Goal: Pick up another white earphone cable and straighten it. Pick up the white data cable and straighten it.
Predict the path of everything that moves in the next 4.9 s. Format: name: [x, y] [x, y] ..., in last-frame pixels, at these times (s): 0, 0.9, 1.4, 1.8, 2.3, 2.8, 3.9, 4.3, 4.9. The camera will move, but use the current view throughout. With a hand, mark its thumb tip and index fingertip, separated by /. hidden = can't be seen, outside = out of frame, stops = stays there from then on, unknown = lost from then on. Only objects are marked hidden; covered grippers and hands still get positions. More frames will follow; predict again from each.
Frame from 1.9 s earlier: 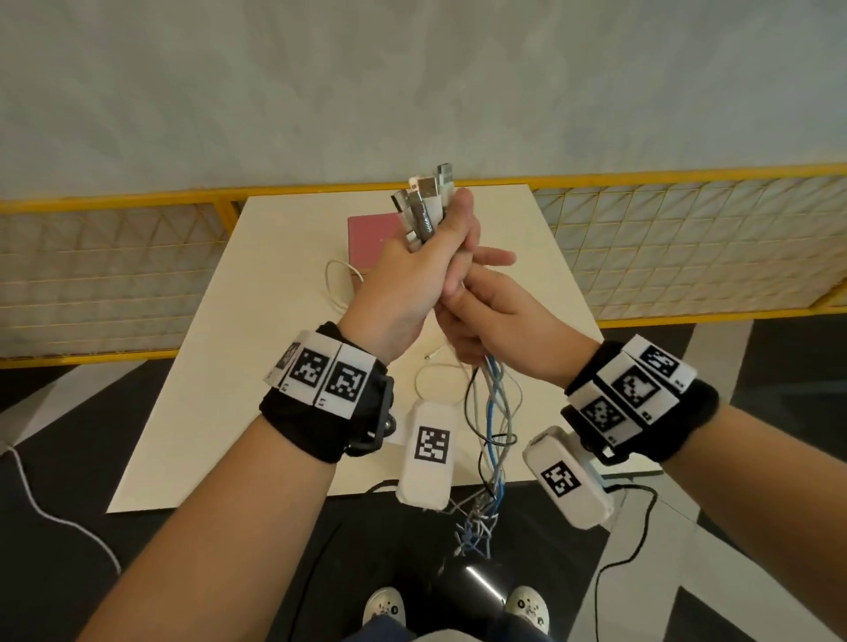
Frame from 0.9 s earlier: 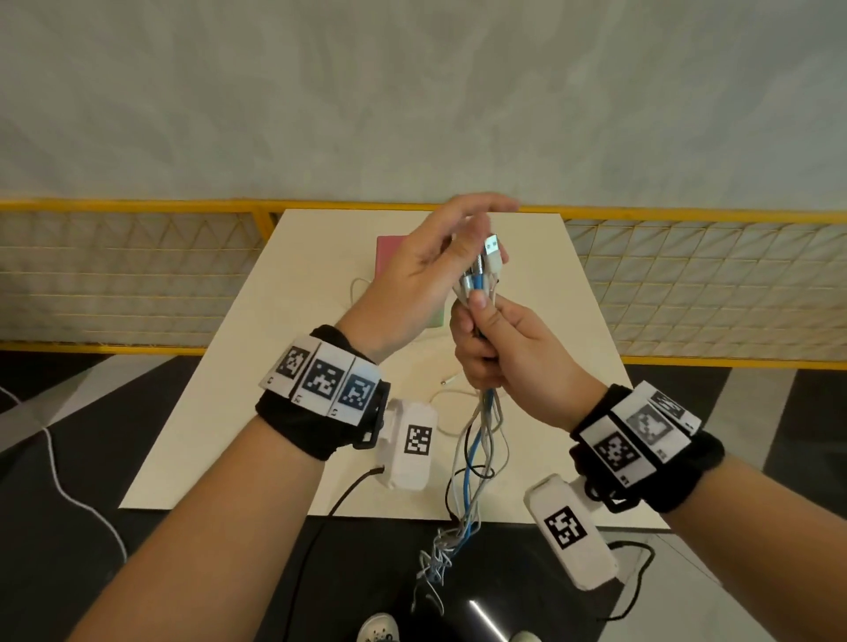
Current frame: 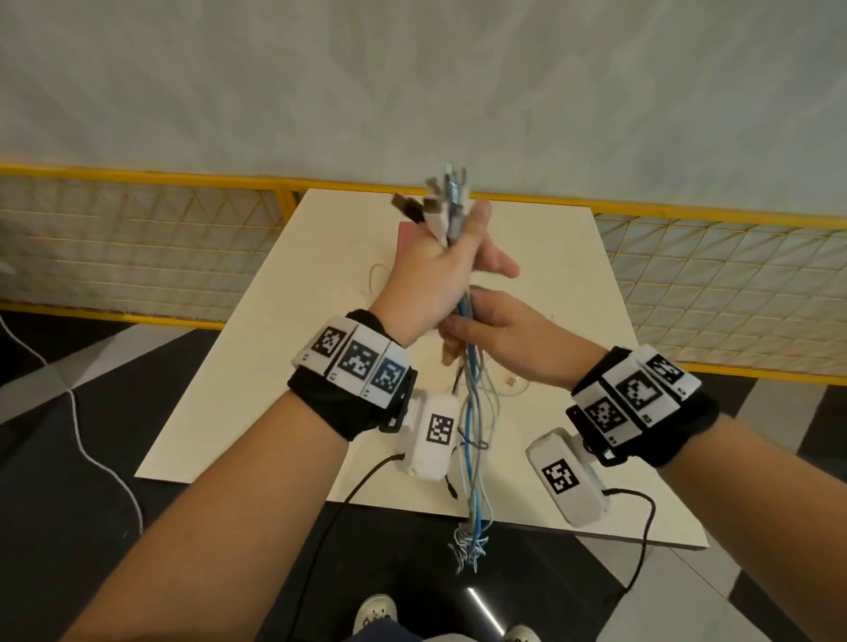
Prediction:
bundle of white, blue and black cables: [472, 377] [397, 347] [355, 369] [359, 375] [403, 373] [423, 366] [367, 357] [358, 446] [362, 372]
white data cable: [375, 278] [375, 278] [375, 278] [409, 320] [460, 295] [465, 284] [446, 276] [482, 246] [476, 348]
left hand: [483, 207]/[492, 269] [356, 169]/[348, 236] [365, 236]/[390, 281] [377, 248]/[369, 298] [447, 254]/[464, 275] [462, 245]/[473, 281] [423, 233]/[421, 260] [442, 232]/[445, 257] [394, 137]/[395, 205]
right hand: [442, 321]/[447, 335] [403, 434]/[413, 421] [482, 370]/[460, 361] [475, 372]/[466, 370] [467, 281]/[460, 289] [464, 304]/[451, 318] [463, 232]/[463, 244] [482, 220]/[481, 239] [486, 360]/[491, 387]

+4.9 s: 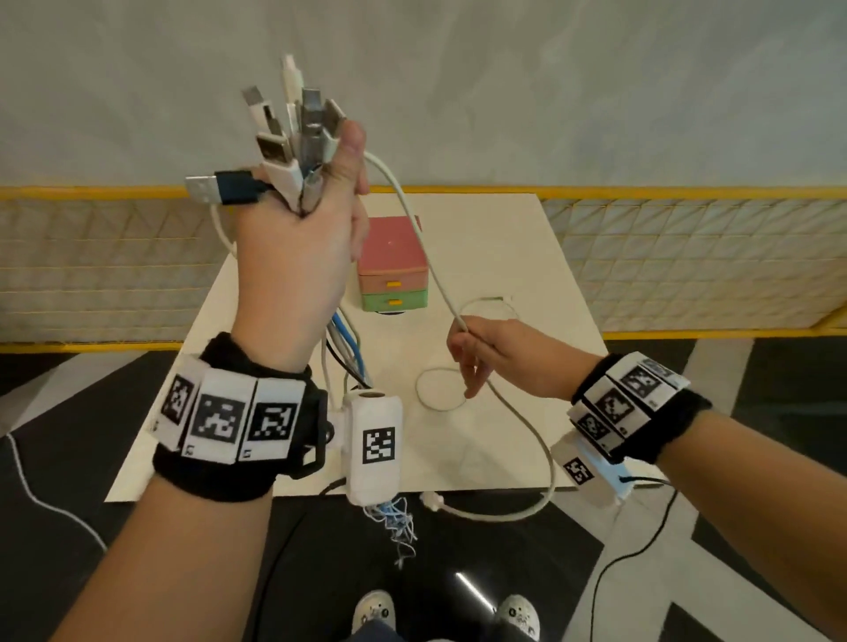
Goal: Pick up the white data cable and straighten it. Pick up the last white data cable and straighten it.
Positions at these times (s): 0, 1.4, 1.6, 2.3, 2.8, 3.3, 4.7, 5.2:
bundle of white, blue and black cables: [344, 344] [397, 320] [385, 300] [355, 293] [390, 343] [401, 355] [321, 310] [350, 364]
white data cable with green tip: [450, 371] [450, 371] [450, 371] [450, 371] [450, 371] [480, 320] [455, 271] [395, 201]
left hand: [353, 122]/[360, 185] [365, 122]/[389, 202] [344, 96]/[363, 172] [326, 101]/[338, 162] [408, 215]/[399, 255] [397, 226]/[422, 271] [277, 155]/[303, 144] [398, 240]/[405, 277]
right hand: [456, 333]/[463, 359] [401, 366]/[401, 352] [408, 391]/[406, 374] [402, 403]/[410, 396] [494, 354]/[479, 349] [512, 364]/[509, 365] [496, 331]/[490, 350] [466, 249]/[459, 261]

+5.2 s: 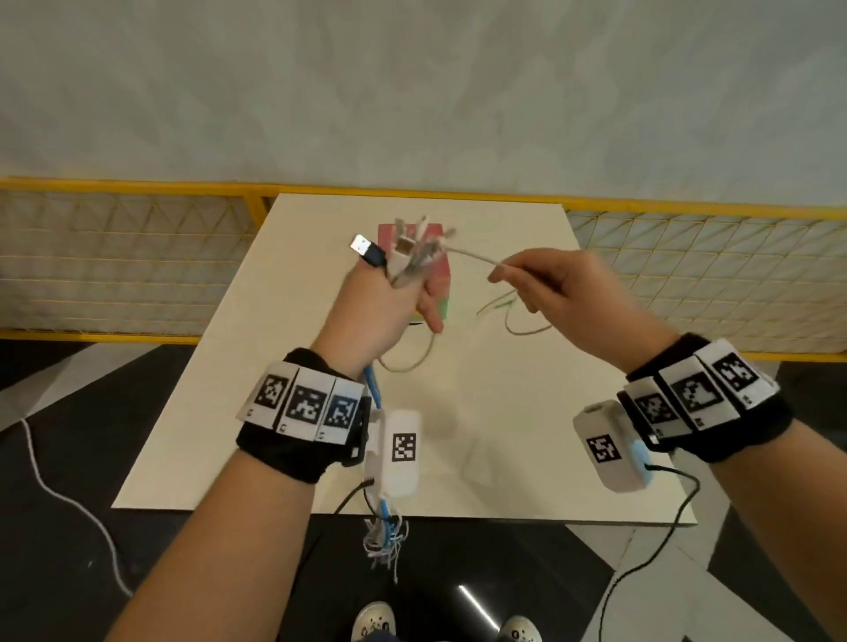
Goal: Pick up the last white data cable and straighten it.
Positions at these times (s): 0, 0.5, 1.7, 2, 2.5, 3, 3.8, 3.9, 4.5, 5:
bundle of white, blue and black cables: [372, 387] [377, 389] [457, 424] [499, 432] [521, 420] [543, 405] [538, 407] [528, 405] [532, 407] [506, 381]
white data cable with green tip: [483, 259] [502, 386] hidden hidden hidden hidden hidden hidden hidden hidden
left hand: [429, 257]/[435, 296] [482, 264]/[473, 288] [535, 292]/[563, 308] [548, 259]/[517, 328] [588, 328]/[561, 271] [609, 242]/[608, 246] [626, 314]/[576, 307] [601, 289]/[561, 296] [593, 273]/[567, 281] [516, 194]/[525, 173]
right hand: [503, 271]/[493, 282] [484, 288]/[466, 290] [447, 368]/[426, 331] [455, 345]/[481, 374] [495, 330]/[502, 340] [507, 321]/[540, 344] [505, 344]/[510, 319] [501, 353]/[502, 316] [501, 308]/[514, 322] [491, 310]/[490, 337]

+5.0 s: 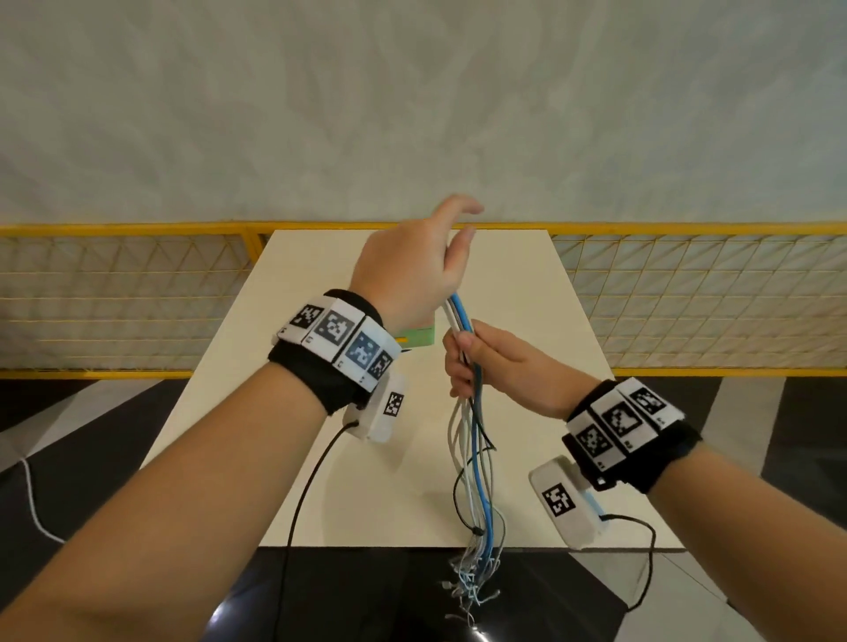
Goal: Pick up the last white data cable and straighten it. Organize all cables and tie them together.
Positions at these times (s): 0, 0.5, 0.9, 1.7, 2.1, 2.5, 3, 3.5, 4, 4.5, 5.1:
bundle of white, blue and black cables: [472, 404] [428, 340] [417, 350] [435, 329] [475, 396] [447, 368] [443, 374] [441, 346] [475, 391] [454, 335] [428, 303]
left hand: [471, 226]/[481, 206] [353, 123]/[367, 107] [345, 130]/[357, 120] [342, 204]/[339, 200] [449, 286]/[434, 334] [432, 275]/[387, 317] [414, 254]/[385, 306] [359, 210]/[329, 276] [431, 243]/[429, 289] [408, 255]/[408, 251] [393, 249]/[384, 277]
right hand: [457, 335]/[456, 362] [432, 392]/[433, 399] [447, 385]/[455, 399] [419, 322]/[413, 338] [413, 330]/[414, 344] [477, 350]/[458, 345] [415, 313]/[412, 271] [413, 317]/[405, 337] [407, 308]/[406, 313] [422, 333]/[431, 327] [412, 305]/[418, 310]

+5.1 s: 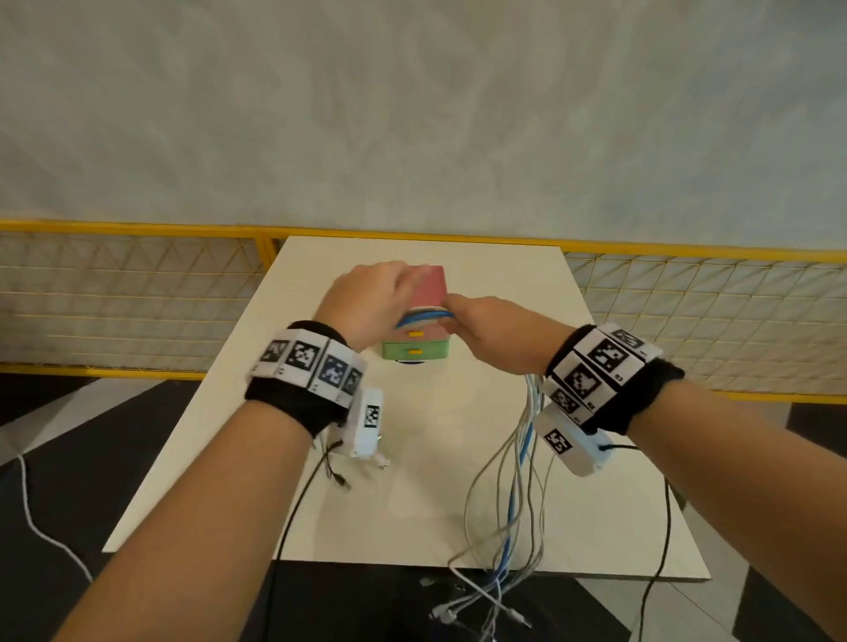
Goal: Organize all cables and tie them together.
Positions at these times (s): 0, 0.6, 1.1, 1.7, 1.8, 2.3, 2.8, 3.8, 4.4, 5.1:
bundle of white, blue and black cables: [457, 318] [492, 328] [451, 246] [419, 197] [421, 199] [449, 302] [478, 327] [471, 329] [506, 326] [468, 346]
left hand: [426, 263]/[412, 290] [488, 286]/[464, 286] [426, 226]/[395, 266] [385, 151]/[371, 205] [384, 152]/[368, 207] [446, 271]/[435, 296] [470, 295]/[446, 312] [475, 330]/[459, 336] [455, 320]/[450, 327] [451, 350]/[430, 355]
right hand: [442, 319]/[445, 325] [439, 316]/[432, 306] [451, 257]/[460, 268] [467, 320]/[468, 326] [470, 327]/[471, 332] [507, 289]/[494, 227] [457, 356]/[434, 306] [494, 327]/[464, 297] [447, 354]/[439, 292] [456, 367]/[451, 329]

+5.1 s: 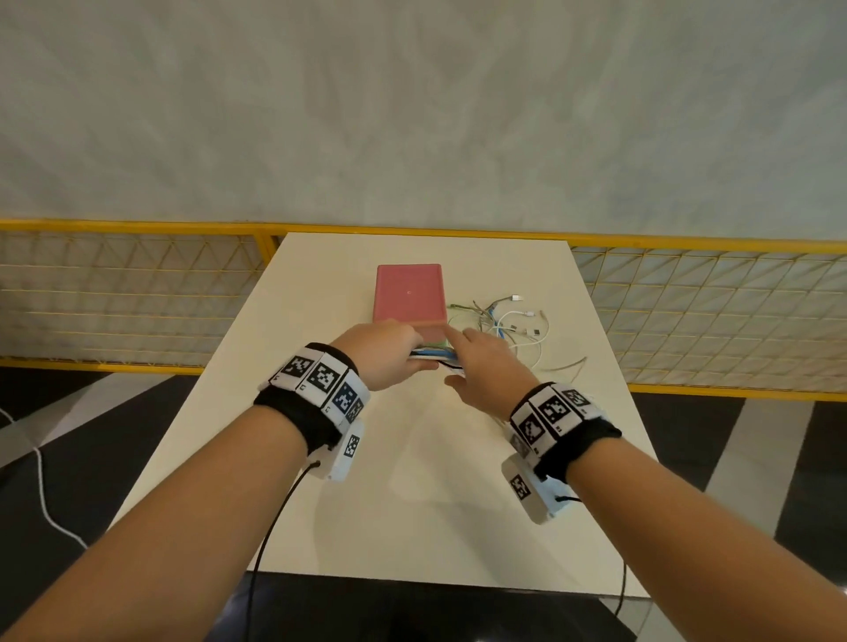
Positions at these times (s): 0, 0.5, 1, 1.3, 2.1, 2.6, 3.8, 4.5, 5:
bundle of white, blue and black cables: [457, 355] [509, 345] [521, 383] [526, 400] [537, 409] [513, 427] [493, 365] [453, 324] [453, 327]
left hand: [438, 360]/[417, 364] [428, 357]/[427, 341] [468, 338]/[466, 316] [498, 334]/[495, 322] [550, 322]/[570, 320] [564, 328]/[529, 334] [455, 325]/[432, 333] [469, 307]/[470, 320] [469, 295]/[484, 313]
right hand: [444, 377]/[440, 336] [432, 347]/[421, 348] [475, 350]/[476, 387] [473, 361]/[462, 389] [478, 366]/[488, 377] [475, 352]/[479, 344] [471, 329]/[477, 335] [411, 370]/[407, 339] [424, 356]/[414, 347]

